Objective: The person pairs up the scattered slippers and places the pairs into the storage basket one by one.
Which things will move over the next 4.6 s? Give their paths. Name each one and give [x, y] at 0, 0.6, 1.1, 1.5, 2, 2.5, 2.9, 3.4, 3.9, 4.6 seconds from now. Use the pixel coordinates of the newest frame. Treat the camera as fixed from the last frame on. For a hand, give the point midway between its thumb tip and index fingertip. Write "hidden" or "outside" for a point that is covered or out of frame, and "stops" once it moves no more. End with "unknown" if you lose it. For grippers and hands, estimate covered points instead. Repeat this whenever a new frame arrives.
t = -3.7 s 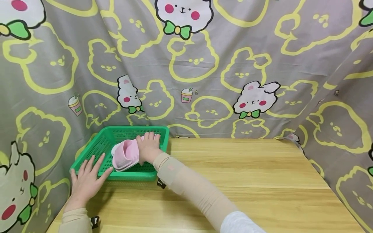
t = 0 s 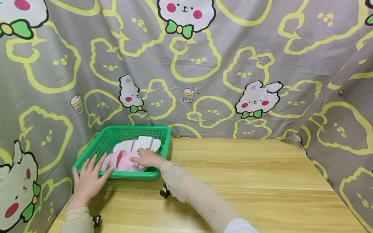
right hand: [132, 156] [132, 156] [131, 157] [130, 158] [131, 159] [134, 159] [137, 160] [143, 161] [151, 159] [163, 156]

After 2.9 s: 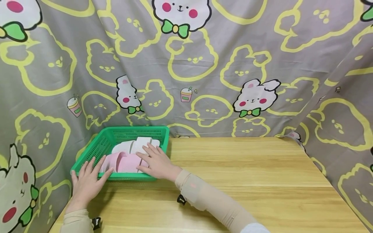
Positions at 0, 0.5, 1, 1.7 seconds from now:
right hand: [135, 161] [141, 161] [149, 160] [161, 157]

